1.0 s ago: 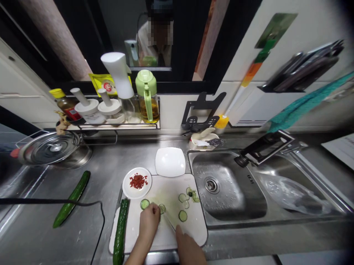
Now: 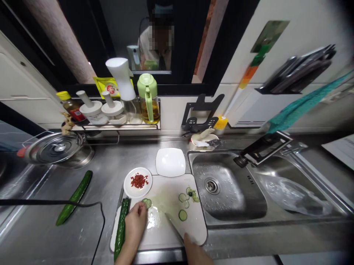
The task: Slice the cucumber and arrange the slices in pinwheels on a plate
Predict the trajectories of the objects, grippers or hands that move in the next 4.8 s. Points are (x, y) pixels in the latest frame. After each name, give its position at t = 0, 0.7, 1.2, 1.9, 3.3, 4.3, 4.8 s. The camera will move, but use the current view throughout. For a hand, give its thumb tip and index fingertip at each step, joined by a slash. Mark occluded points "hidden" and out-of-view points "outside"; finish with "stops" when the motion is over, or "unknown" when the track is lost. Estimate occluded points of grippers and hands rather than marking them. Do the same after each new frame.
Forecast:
black-handled kitchen knife: (177, 230) (180, 234) (187, 239) (183, 231) (172, 224) hidden hidden
thin cucumber slice: (183, 215) (183, 215) (184, 217) (164, 208) (164, 209) (147, 202) (146, 203)
left hand: (144, 206)/(145, 206) (171, 207)/(173, 203) (180, 215)/(184, 213) (161, 205)/(161, 210) (158, 206)/(161, 211) (142, 203)/(144, 204) (142, 205)/(142, 204)
right hand: (192, 257)/(182, 236) (191, 252)/(181, 240) (191, 253)/(181, 237) (196, 258)/(184, 238) (187, 249)/(177, 228) unknown

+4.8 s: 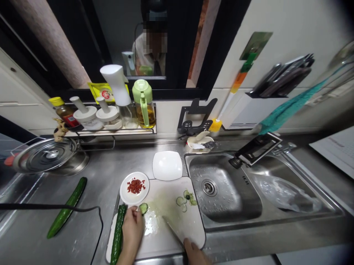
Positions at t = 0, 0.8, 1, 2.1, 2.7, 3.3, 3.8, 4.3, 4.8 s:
white square plate: (167, 166) (167, 166) (167, 166) (169, 166) (169, 175) (172, 211) stops
left hand: (139, 211)/(139, 210) (148, 221)/(148, 217) (148, 221)/(148, 217) (154, 167)/(154, 168) (151, 178)/(151, 181) (151, 216)/(152, 213) (151, 217)/(151, 215) (139, 211)/(139, 206) (140, 209)/(142, 210)

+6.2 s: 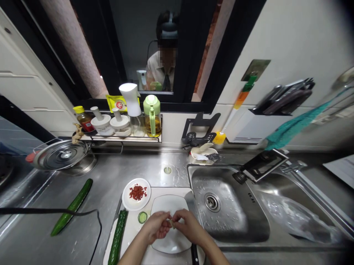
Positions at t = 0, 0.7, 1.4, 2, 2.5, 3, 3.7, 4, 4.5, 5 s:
thin cucumber slice: (143, 217) (143, 217) (143, 217) (143, 217) (143, 217) (144, 216) (143, 216) (144, 216) (145, 215) (164, 224)
thin cucumber slice: (171, 222) (171, 209) (170, 206) stops
left hand: (172, 210)/(169, 217) (168, 202)/(170, 200) (166, 201)/(169, 201) (164, 212)/(171, 202) (163, 212)/(171, 201) (145, 216)/(147, 211) (142, 218)/(141, 217) (143, 217)/(141, 219) (146, 216)/(144, 219) (163, 218)/(162, 222)
right hand: (175, 223)/(173, 225) (177, 212)/(176, 207) (176, 214)/(173, 213) (177, 225)/(169, 213) (176, 226)/(169, 212) (177, 229)/(172, 218) (176, 236)/(171, 226) (176, 236)/(171, 226) (175, 235)/(169, 226) (168, 222)/(166, 224)

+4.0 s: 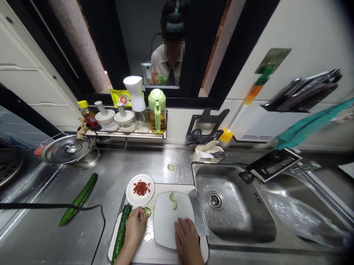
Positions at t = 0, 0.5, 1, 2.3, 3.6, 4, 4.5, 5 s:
thin cucumber slice: (147, 212) (148, 211) (167, 221) (174, 218) (174, 202) stops
left hand: (146, 213)/(145, 215) (150, 212)/(148, 215) (167, 216)/(165, 219) (170, 219)/(169, 214) (167, 202)/(169, 203) (167, 202)/(169, 203) (161, 202)/(163, 203) (144, 216)/(145, 213)
right hand: (180, 233)/(174, 223) (179, 232)/(173, 223) (172, 219)/(169, 221) (181, 216)/(177, 216) (178, 195)/(177, 197) (178, 195)/(177, 197) (184, 199)/(182, 202) (178, 233)/(175, 236)

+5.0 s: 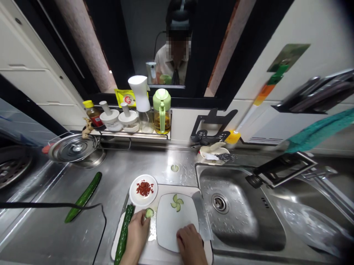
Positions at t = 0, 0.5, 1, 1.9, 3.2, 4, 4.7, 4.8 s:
thin cucumber slice: (149, 213) (149, 214) (149, 213) (169, 223) (190, 226) (191, 223) stops
left hand: (147, 217)/(148, 214) (148, 216)/(148, 213) (152, 215)/(148, 219) (168, 213)/(167, 222) (183, 225)/(184, 225) (184, 223)/(187, 224) stops
right hand: (181, 237)/(178, 240) (179, 240)/(176, 244) (178, 239)/(174, 241) (175, 222)/(173, 224) (197, 220)/(194, 222) (196, 214)/(194, 218) (198, 221)/(194, 220) (198, 224)/(194, 219)

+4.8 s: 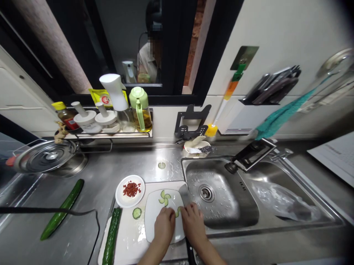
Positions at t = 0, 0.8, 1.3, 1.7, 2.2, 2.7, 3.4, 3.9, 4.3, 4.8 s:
thin cucumber slice: (137, 213) (137, 213) (137, 213) (136, 212) (137, 211) (136, 212) (137, 212) (145, 218) (156, 225) (161, 225)
left hand: (172, 214)/(175, 216) (172, 213)/(174, 215) (156, 213)/(158, 212) (135, 214)/(134, 209) (135, 213)/(135, 210) (132, 213)/(134, 214) (131, 214)/(134, 216) (144, 216)/(143, 218) (155, 219)/(154, 221) (157, 212)/(159, 222)
right hand: (185, 214)/(181, 210) (187, 221)/(180, 209) (179, 220)/(177, 223) (170, 227)/(168, 230) (168, 230)/(165, 232) (166, 230)/(164, 232) (167, 231)/(164, 233) (163, 223)/(158, 220) (160, 219)/(158, 223) (166, 222)/(164, 226)

